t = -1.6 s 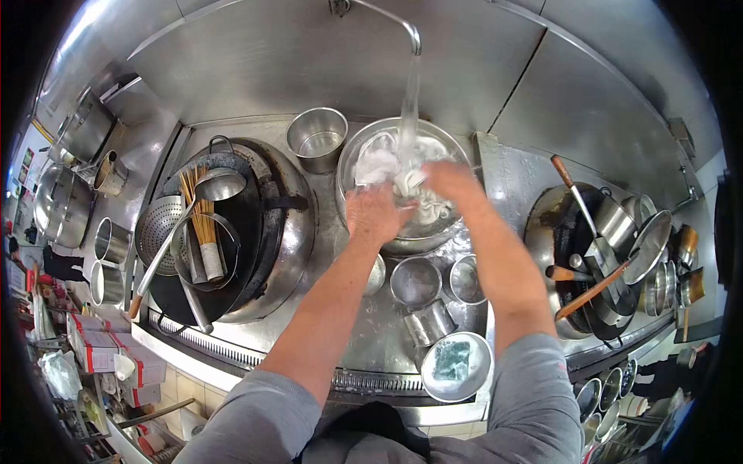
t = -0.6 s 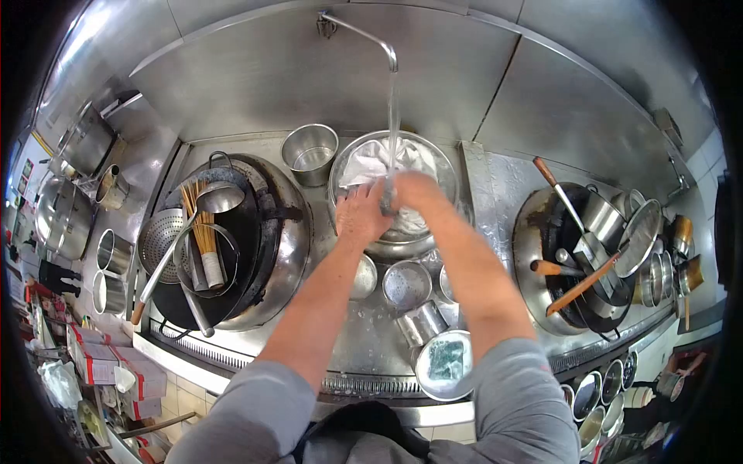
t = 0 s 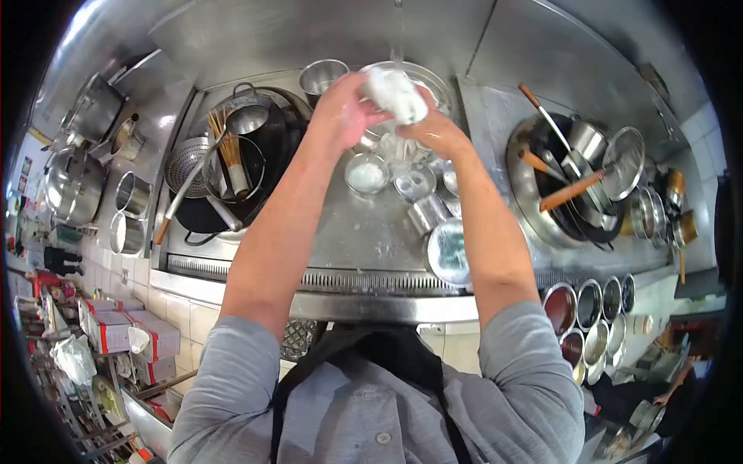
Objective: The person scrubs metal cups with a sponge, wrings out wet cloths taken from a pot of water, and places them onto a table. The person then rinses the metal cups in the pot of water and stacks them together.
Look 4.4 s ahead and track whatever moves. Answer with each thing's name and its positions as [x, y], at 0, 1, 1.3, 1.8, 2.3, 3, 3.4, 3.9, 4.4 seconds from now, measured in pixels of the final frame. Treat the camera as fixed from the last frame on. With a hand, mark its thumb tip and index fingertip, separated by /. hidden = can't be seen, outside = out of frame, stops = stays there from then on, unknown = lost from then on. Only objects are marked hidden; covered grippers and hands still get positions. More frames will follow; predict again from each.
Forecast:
white cloth: [395, 95] [354, 212] [377, 201] [366, 207] [334, 260] [161, 450] [163, 436] stops
pinkish white cloth: [375, 94] [375, 94] [375, 94] [375, 94] [375, 94] [375, 94] [375, 94] [377, 94] [390, 101]
left hand: [365, 76]/[380, 78] [343, 193]/[370, 196] [373, 199]/[386, 194] [385, 222]/[381, 221] [335, 283]/[330, 277] [156, 435]/[167, 434] [219, 399]/[221, 399] [246, 390]/[243, 392] [228, 368]/[228, 366]
right hand: [399, 134]/[415, 86] [365, 210]/[373, 184] [395, 168]/[367, 172] [360, 198]/[361, 189] [323, 249]/[321, 243] [289, 272]/[293, 268] [343, 244]/[346, 238] [392, 101]/[393, 83] [390, 93]/[394, 92]

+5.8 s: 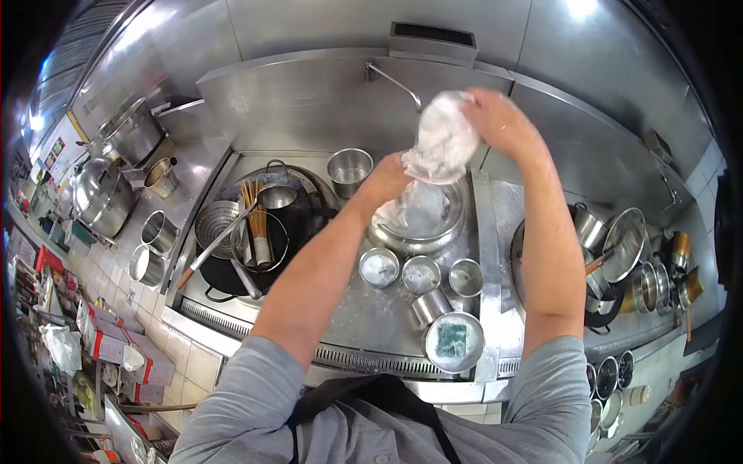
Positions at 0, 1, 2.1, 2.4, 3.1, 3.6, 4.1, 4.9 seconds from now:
pinkish white cloth: [441, 139] [348, 267] [373, 283] [373, 298] [370, 302] [349, 322] [160, 444] [153, 463]
left hand: [424, 175]/[417, 154] [335, 259]/[362, 263] [381, 293]/[385, 303] [377, 300]/[392, 304] [386, 317]/[381, 316] [353, 339]/[341, 318] [160, 439]/[159, 450] [248, 423]/[240, 422]
right hand: [463, 116]/[466, 98] [357, 291]/[371, 267] [385, 266]/[375, 256] [383, 273]/[375, 263] [363, 286]/[367, 280] [331, 314]/[334, 299] [376, 311]/[380, 313] [369, 290]/[373, 283]

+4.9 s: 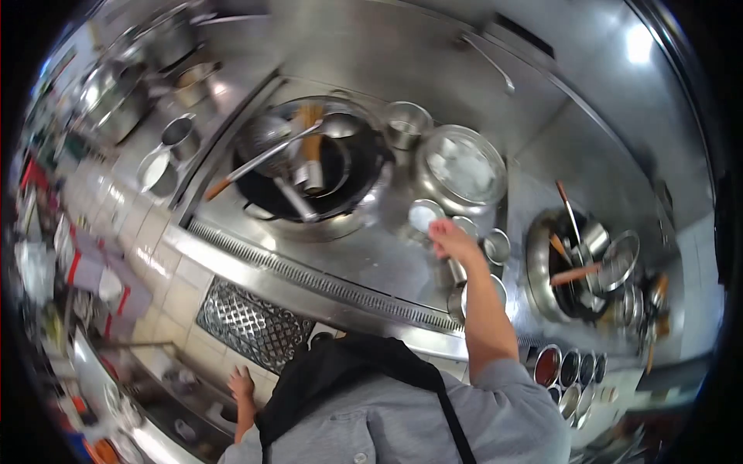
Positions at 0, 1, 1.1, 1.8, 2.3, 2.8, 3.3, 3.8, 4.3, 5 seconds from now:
white cloth: hidden [498, 125] [502, 121] [482, 125] [500, 168] [417, 180] [414, 234] [437, 232] [409, 251] [137, 437]
left hand: [245, 368]/[234, 367] [241, 380]/[243, 389] [241, 375]/[241, 381] [414, 214]/[414, 191] [504, 158]/[499, 144] [388, 196]/[386, 184] [414, 222]/[428, 222] [454, 241]/[453, 239] [410, 272]/[407, 259] [133, 431]/[144, 432]
right hand: [431, 235]/[432, 229] [511, 101]/[511, 104] [523, 87]/[523, 91] [494, 105]/[492, 108] [519, 181]/[525, 165] [448, 174]/[440, 172] [446, 231]/[442, 220] [441, 205]/[439, 199] [401, 244]/[413, 231] [375, 263]/[376, 261]

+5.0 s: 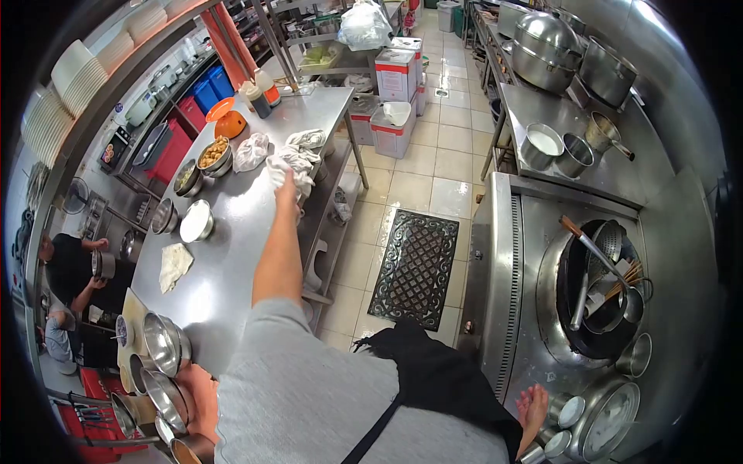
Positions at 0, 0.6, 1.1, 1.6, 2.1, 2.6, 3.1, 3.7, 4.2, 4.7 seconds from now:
white cloth: hidden hidden [607, 416] [624, 443] [625, 441] [611, 453] [619, 415] [589, 443] [582, 426] [547, 418]
left hand: [290, 169]/[290, 179] [353, 228]/[336, 210] [390, 278]/[388, 256] [430, 284]/[425, 274] [585, 412]/[597, 398] [602, 455]/[613, 448] [606, 394]/[588, 412] [587, 433]/[583, 437] [564, 432]/[559, 427] [536, 424]/[540, 419]
right hand: [539, 387]/[538, 386] [592, 441]/[596, 438] [595, 407]/[600, 407] [647, 439]/[644, 439] [636, 437]/[641, 432] outside/[618, 459] [634, 421]/[636, 418] [599, 439]/[603, 423] [584, 411]/[583, 411] [551, 404]/[549, 405]

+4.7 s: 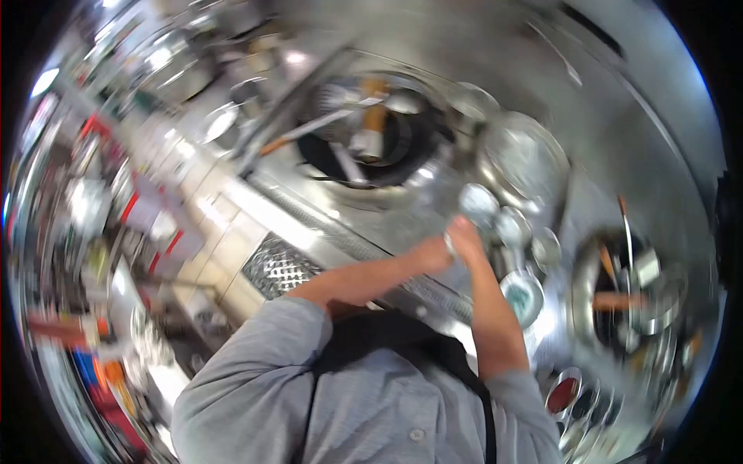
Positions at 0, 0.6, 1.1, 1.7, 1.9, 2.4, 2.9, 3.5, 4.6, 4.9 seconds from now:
white cloth: [449, 245] [169, 356] [154, 355] [161, 368] stops
white cloth: hidden hidden hidden [509, 150] [513, 160] [550, 142] [550, 140] [545, 159] [442, 209] [465, 211]
left hand: [456, 256]/[455, 248] [170, 348]/[173, 357] [169, 355]/[170, 367] [257, 332]/[236, 326] [255, 336]/[238, 331] [257, 321]/[253, 322] [461, 204]/[460, 184] [564, 147]/[558, 136] [436, 197]/[456, 206] [468, 212]/[472, 218]
right hand: [450, 227]/[451, 230] [407, 249]/[410, 247] [429, 244]/[431, 243] [501, 166]/[504, 158] [509, 170]/[509, 170] [570, 108]/[562, 107] [559, 99]/[557, 105] [533, 187]/[547, 162] [465, 206]/[457, 204] [471, 184]/[463, 183]

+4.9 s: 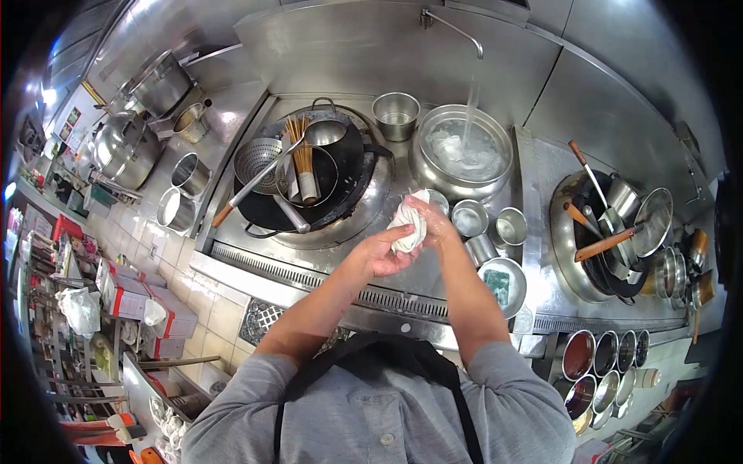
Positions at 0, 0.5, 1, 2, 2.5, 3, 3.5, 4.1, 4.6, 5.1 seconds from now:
white cloth: [409, 224] [406, 221] [280, 317] hidden hidden hidden hidden hidden [191, 455] [191, 455]
white cloth: [464, 152] [464, 152] [464, 152] [464, 152] [451, 158] [474, 84] [457, 155] [413, 170] [398, 239] [399, 262]
left hand: [410, 225]/[419, 228] [419, 240]/[410, 236] [298, 314]/[290, 304] [186, 431]/[186, 441] [244, 381]/[226, 383] [258, 384]/[254, 388] [327, 302]/[319, 296] [403, 175]/[426, 182] [417, 240]/[416, 241] [391, 265]/[392, 261]
right hand: [407, 197]/[401, 197] [401, 210]/[402, 205] [353, 261]/[352, 254] [426, 201]/[427, 196] [440, 160]/[445, 157] [485, 68]/[484, 67] [448, 161]/[446, 159] [421, 139]/[422, 130] [412, 229]/[396, 210] [396, 268]/[395, 262]

